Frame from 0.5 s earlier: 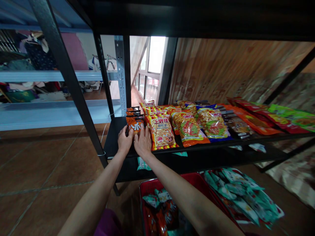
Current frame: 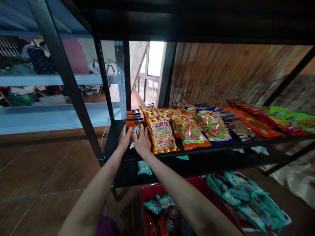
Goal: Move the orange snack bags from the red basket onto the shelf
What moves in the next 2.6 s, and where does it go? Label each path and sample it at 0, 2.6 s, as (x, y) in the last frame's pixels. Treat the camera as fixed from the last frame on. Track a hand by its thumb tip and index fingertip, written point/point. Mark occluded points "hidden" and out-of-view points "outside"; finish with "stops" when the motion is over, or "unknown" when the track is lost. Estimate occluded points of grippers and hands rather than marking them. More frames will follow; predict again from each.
right hand: (136, 134)/(142, 125) (150, 174)/(144, 157)

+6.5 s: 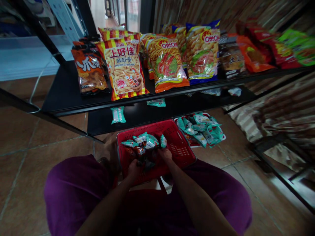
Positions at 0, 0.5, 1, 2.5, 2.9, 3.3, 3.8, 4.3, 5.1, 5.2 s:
orange snack bag: hidden (151, 153) (135, 141) (117, 158) (119, 158) (125, 162) (124, 148) (123, 140) stops
left hand: (139, 167)/(139, 166) (141, 166)/(138, 166) (132, 155)/(134, 156) (107, 131)/(106, 133) (97, 131)/(99, 137) (101, 132)/(106, 128) (99, 128)/(102, 125) (98, 127)/(99, 125) (100, 115)/(103, 118) (98, 113)/(101, 116)
right hand: (157, 150)/(158, 153) (156, 144)/(156, 144) (142, 132)/(145, 132) (118, 131)/(121, 130) (123, 123)/(130, 127) (127, 123)/(131, 127) (138, 120)/(131, 121) (147, 146)/(147, 134) (148, 149)/(152, 139) (148, 147)/(152, 139)

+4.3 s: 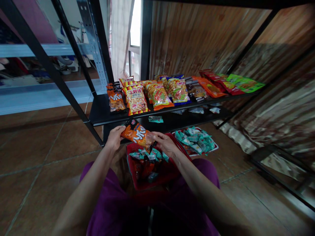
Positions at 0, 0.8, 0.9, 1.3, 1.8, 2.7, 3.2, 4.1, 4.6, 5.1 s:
orange snack bag: (139, 135) (140, 134) (139, 133) (135, 130) (138, 124) (134, 124) (135, 125) (136, 120) (137, 122) (134, 124)
left hand: (127, 127)/(125, 128) (129, 120)/(128, 123) (128, 119)/(127, 122) (125, 115)/(124, 120) (124, 115)/(123, 117) (128, 118)/(126, 119) (127, 121)/(130, 121) (137, 140)/(131, 125) (134, 139)/(130, 126) (135, 139)/(129, 129)
right hand: (153, 137)/(152, 133) (154, 137)/(155, 135) (153, 137)/(155, 135) (151, 135)/(156, 136) (151, 130)/(156, 133) (140, 138)/(144, 137) (140, 140)/(146, 142) (142, 136)/(148, 139) (141, 137)/(145, 138) (146, 136)/(149, 135)

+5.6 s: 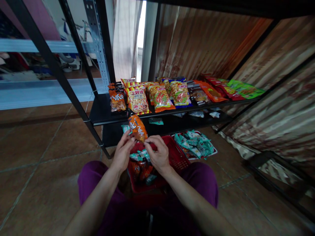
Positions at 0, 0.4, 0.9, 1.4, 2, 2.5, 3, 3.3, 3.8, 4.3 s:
orange snack bag: (138, 128) (136, 130) (134, 131) (134, 130) (135, 138) (137, 140) (139, 137) (140, 137) (138, 134) (139, 135)
left hand: (135, 138)/(131, 130) (131, 129)/(133, 127) (127, 126)/(131, 126) (121, 122)/(125, 123) (120, 126)/(123, 125) (124, 129)/(125, 126) (125, 126)/(123, 125) (124, 127)/(122, 126) (125, 123)/(121, 124) (124, 126)/(123, 128)
right hand: (147, 143)/(144, 142) (140, 150)/(133, 150) (138, 152)/(132, 152) (144, 153)/(136, 151) (151, 141)/(153, 140) (154, 140)/(157, 137) (158, 135)/(161, 136) (158, 136)/(161, 137) (152, 138)/(155, 137) (152, 141)/(157, 137)

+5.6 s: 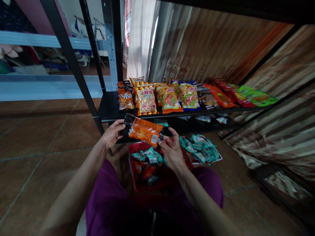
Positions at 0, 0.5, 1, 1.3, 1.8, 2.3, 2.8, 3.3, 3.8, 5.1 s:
orange snack bag: (145, 130) (139, 129) (138, 130) (138, 131) (146, 127) (140, 128) (135, 127) (132, 129) (126, 128) (124, 132)
left hand: (126, 126)/(125, 122) (122, 122)/(119, 120) (121, 120)/(118, 119) (122, 119)/(119, 119) (127, 117)/(125, 117) (132, 121)/(131, 123) (130, 123)/(127, 125) (126, 124)/(127, 124) (117, 117)/(118, 118) (118, 111)/(117, 117)
right hand: (159, 141)/(168, 129) (151, 145)/(153, 137) (157, 143)/(151, 141) (156, 145)/(151, 145) (157, 140)/(160, 144) (150, 139)/(154, 140) (138, 144)/(144, 146) (130, 146)/(139, 147) (124, 144)/(132, 145) (130, 136)/(130, 130)

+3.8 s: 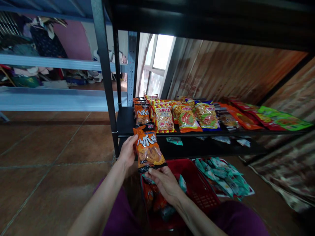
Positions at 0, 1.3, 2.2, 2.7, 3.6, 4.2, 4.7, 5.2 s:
orange snack bag: (148, 149) (144, 153) (144, 118) (143, 116) (143, 116) (144, 114) stops
left hand: (139, 136)/(138, 136) (139, 129)/(136, 135) (142, 119)/(139, 116) (142, 118)/(139, 115) (141, 118)/(138, 114) stops
right hand: (149, 169)/(154, 170) (152, 158)/(150, 150) (148, 125)/(150, 119) (147, 122)/(152, 116) (146, 115)/(150, 113) (146, 114)/(151, 111) stops

